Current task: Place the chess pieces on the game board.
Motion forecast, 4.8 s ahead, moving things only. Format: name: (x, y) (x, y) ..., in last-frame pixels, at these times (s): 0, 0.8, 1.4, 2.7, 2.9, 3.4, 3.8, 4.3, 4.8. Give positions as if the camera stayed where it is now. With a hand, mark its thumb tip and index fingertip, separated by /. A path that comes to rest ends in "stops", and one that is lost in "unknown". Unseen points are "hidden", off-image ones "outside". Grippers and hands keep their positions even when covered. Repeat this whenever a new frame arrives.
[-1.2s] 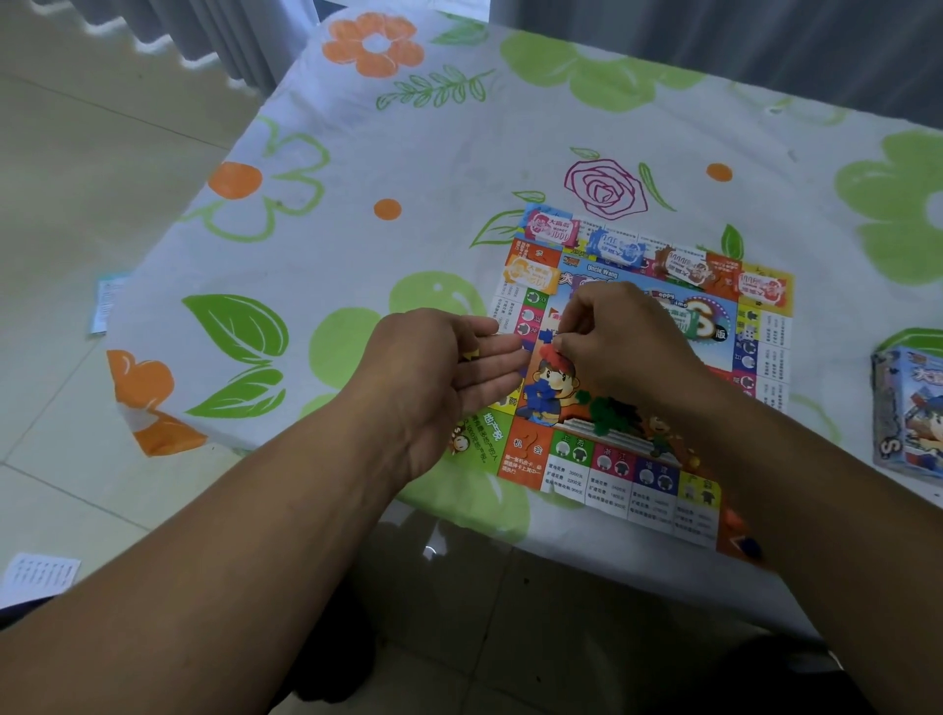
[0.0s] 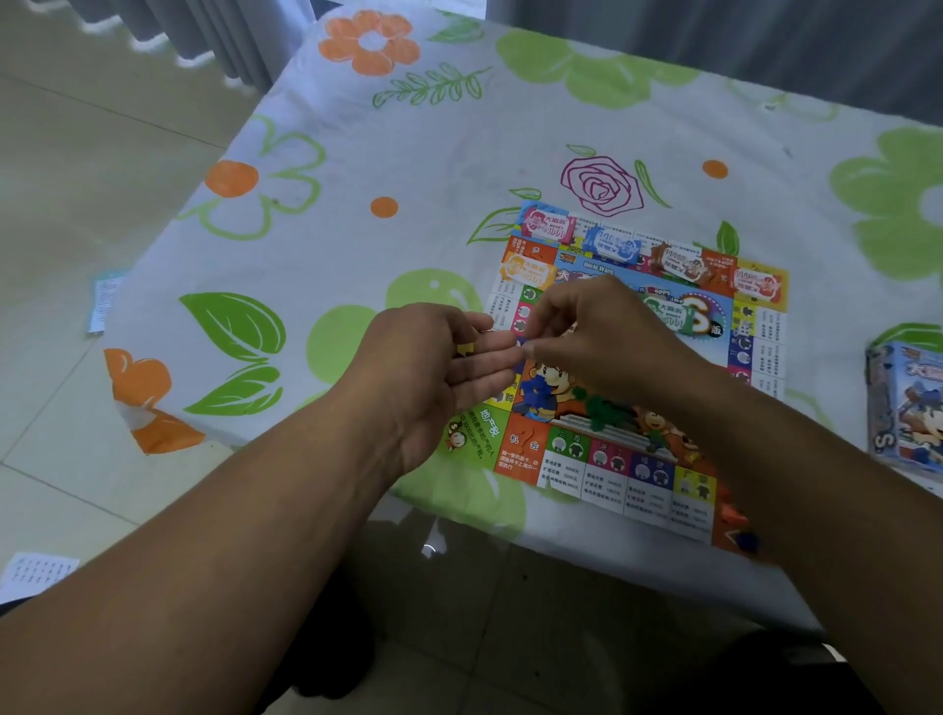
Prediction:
small yellow game piece: (466, 348) (527, 355) (612, 344) hidden hidden hidden hidden hidden hidden
left hand: (466, 346)/(499, 328) (522, 294)/(559, 331) (515, 297)/(533, 304) (542, 344)/(548, 322) (544, 349)/(549, 323) (556, 353)/(564, 310) (597, 359)/(611, 314) (596, 347)/(612, 327) (591, 350)/(613, 327)
right hand: (522, 346)/(527, 340) (534, 355)/(529, 347) (614, 334)/(611, 346) (576, 342)/(562, 321) (565, 346)/(556, 335) (628, 324)/(614, 306) (631, 362)/(611, 328) (620, 356)/(611, 346) (629, 349)/(612, 342)

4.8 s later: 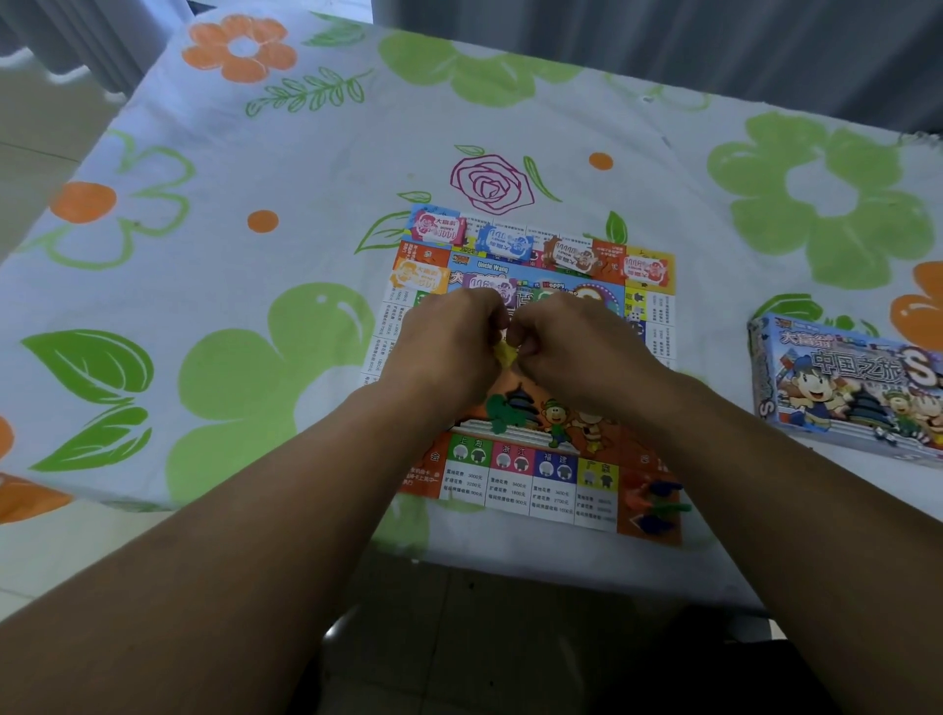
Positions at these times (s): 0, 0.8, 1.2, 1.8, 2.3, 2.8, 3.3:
left hand: (488, 351)/(507, 327) (480, 421)/(505, 369) (505, 404)/(508, 375) (401, 392)/(421, 345) (405, 409)/(424, 383) (416, 406)/(428, 379) (422, 404)/(433, 380)
right hand: (525, 346)/(509, 341) (517, 421)/(506, 386) (498, 419)/(495, 394) (478, 408)/(473, 377) (448, 397)/(431, 372) (450, 398)/(437, 391) (450, 398)/(432, 391)

